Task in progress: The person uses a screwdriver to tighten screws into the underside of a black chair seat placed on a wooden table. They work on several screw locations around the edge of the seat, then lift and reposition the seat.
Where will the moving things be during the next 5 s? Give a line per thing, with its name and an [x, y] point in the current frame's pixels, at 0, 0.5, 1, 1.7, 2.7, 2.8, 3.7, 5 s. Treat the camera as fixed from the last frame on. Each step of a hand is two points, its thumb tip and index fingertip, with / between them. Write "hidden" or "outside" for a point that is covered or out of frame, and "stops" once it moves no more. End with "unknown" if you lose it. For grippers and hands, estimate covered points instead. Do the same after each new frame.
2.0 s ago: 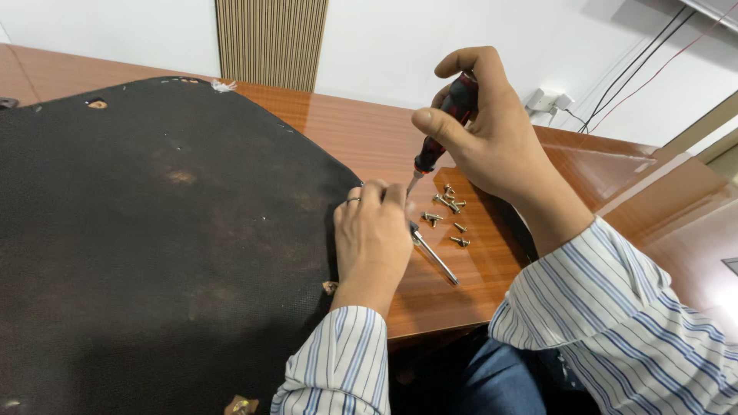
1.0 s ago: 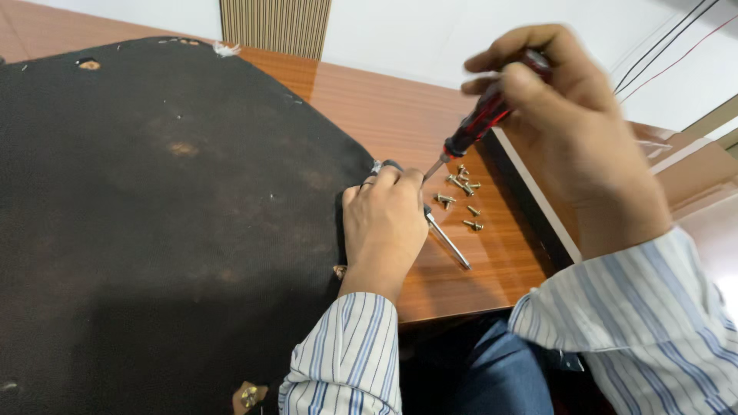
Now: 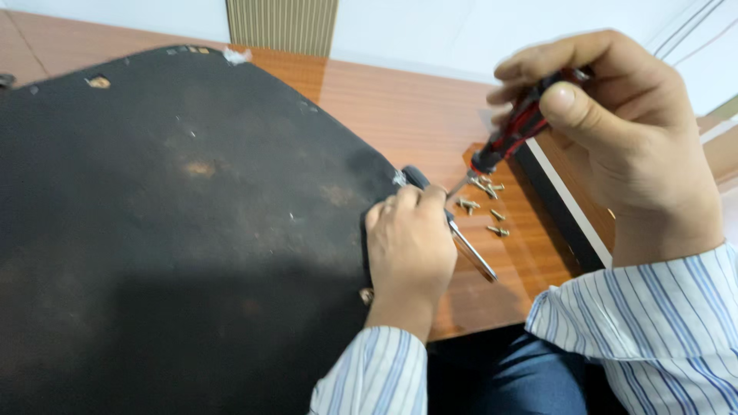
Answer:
red and black screwdriver: [514, 129] [519, 138] [518, 127] [517, 135] [522, 159] [511, 154] [510, 154] [512, 147]
right hand: [555, 96]/[541, 79] [549, 123]/[546, 52] [545, 98]/[549, 60] [519, 113]/[522, 56] [535, 156]/[525, 122] [500, 129]/[514, 98] [509, 116]/[536, 79] [518, 98]/[531, 76]

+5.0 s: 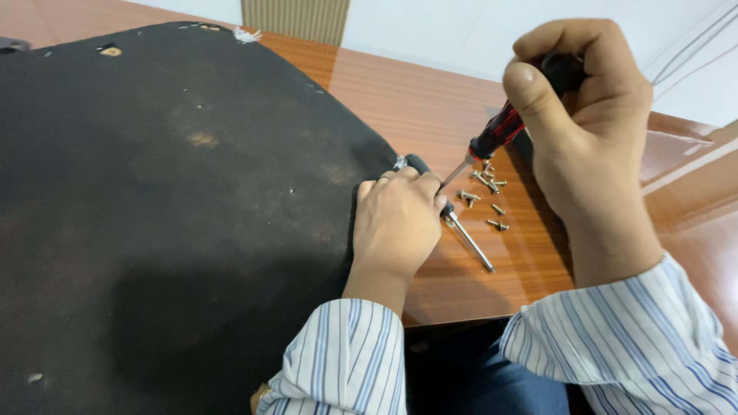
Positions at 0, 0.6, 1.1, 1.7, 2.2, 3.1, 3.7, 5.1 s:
red and black screwdriver: [502, 128] [510, 123] [527, 119] [504, 117] [515, 113] [515, 101] [488, 124] [493, 137]
left hand: [439, 195]/[434, 193] [437, 192]/[434, 191] [433, 190]/[431, 183] [438, 191]/[435, 188] [424, 212]/[423, 207] [417, 216]/[422, 210] [417, 228]/[414, 214] [412, 219]/[416, 219]
right hand: [509, 78]/[523, 57] [485, 116]/[530, 62] [511, 137]/[578, 65] [474, 149]/[524, 71] [515, 124]/[516, 90] [519, 104]/[516, 82] [509, 126]/[498, 124] [497, 156]/[526, 151]

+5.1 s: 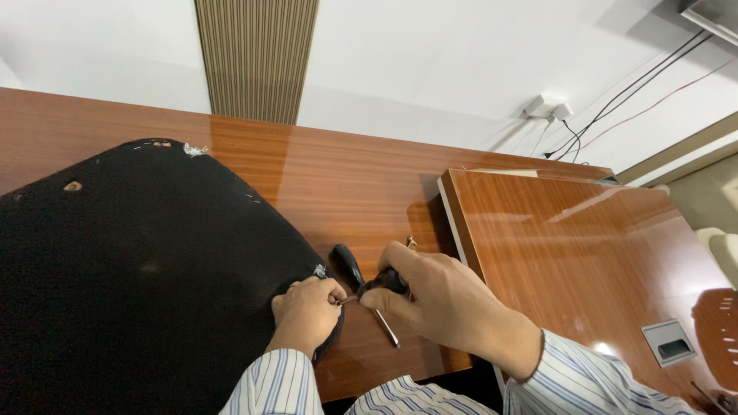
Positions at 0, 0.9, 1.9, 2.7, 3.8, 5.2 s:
red and black screwdriver: [378, 285] [369, 282] [381, 286] [374, 273] [378, 268] [371, 260]
left hand: [338, 306]/[343, 303] [345, 306]/[344, 303] [334, 308]/[338, 287] [329, 310]/[339, 291] [332, 326]/[333, 294] [374, 269]/[367, 264]
right hand: [375, 307]/[404, 292] [383, 281]/[384, 271] [390, 288]/[411, 282] [371, 273]/[380, 259] [371, 264]/[393, 249] [359, 267]/[360, 250]

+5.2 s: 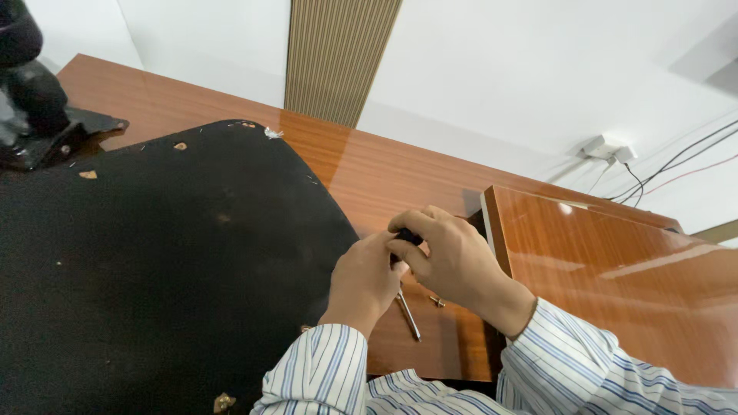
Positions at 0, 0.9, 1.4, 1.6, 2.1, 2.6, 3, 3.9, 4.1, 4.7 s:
red and black screwdriver: [402, 243] [423, 265] [425, 258] [429, 255] [424, 257] [425, 253] [421, 260] [423, 250] stops
left hand: [405, 254]/[399, 250] [421, 274]/[425, 264] [425, 263]/[418, 256] [425, 265]/[424, 252] [427, 262]/[424, 242] [422, 264]/[417, 250] [423, 256]/[418, 254] [421, 260]/[416, 251] stops
right hand: [391, 243]/[395, 231] [422, 275]/[411, 248] [422, 270]/[420, 252] [431, 265]/[424, 242] [426, 239]/[445, 251] [429, 257]/[431, 246] [431, 268]/[422, 251] [436, 256]/[429, 240] [431, 248]/[429, 234] [425, 242]/[425, 232]

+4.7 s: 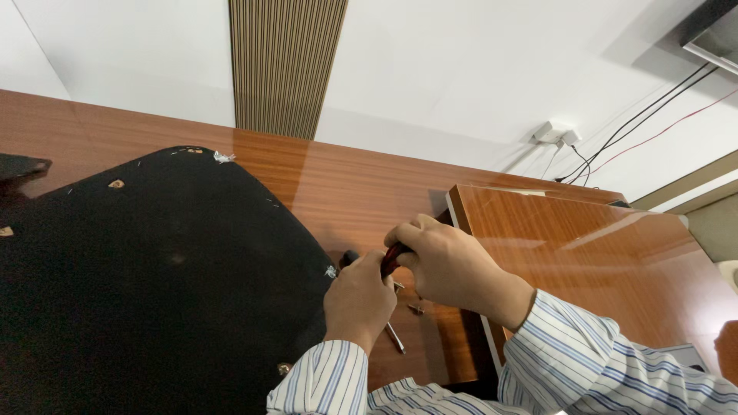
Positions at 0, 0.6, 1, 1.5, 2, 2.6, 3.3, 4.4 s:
brass screw: hidden hidden hidden hidden [345, 311] [345, 286] [355, 289] hidden
left hand: [388, 273]/[384, 265] [386, 276]/[381, 262] [391, 279]/[386, 275] [390, 286]/[386, 281] [304, 338]/[269, 295] [322, 332]/[306, 277] [314, 319]/[301, 286] [387, 253]/[375, 248]
right hand: [395, 256]/[394, 245] [393, 250]/[406, 244] [404, 278]/[405, 248] [392, 277]/[417, 267] [402, 278]/[398, 254] [395, 261]/[396, 241] [404, 261]/[390, 250] [391, 265]/[388, 241]

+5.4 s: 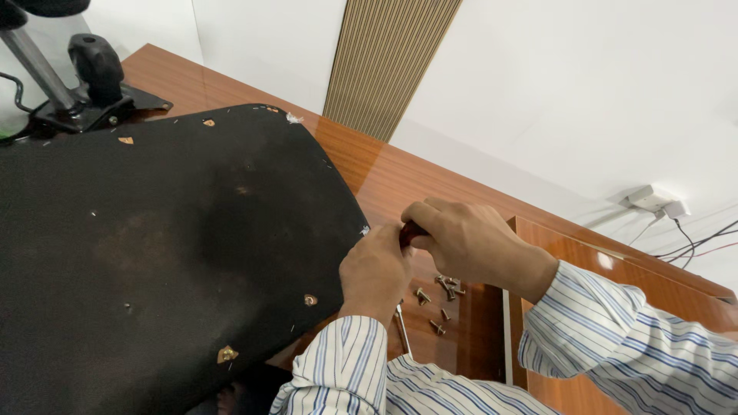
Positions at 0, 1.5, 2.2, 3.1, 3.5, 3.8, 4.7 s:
red and black screwdriver: [408, 234] [413, 239] [425, 242] [404, 250] [398, 236] [401, 245] [420, 240]
left hand: [412, 243]/[402, 240] [390, 266]/[377, 252] [350, 284]/[358, 256] [352, 288]/[360, 259] [360, 284]/[358, 266] [385, 262]/[380, 260] [371, 286]/[373, 258]
right hand: [414, 240]/[415, 229] [429, 246]/[429, 230] [446, 251]/[445, 233] [418, 264]/[413, 247] [405, 233]/[408, 227] [409, 260]/[400, 238] [422, 245]/[447, 243]

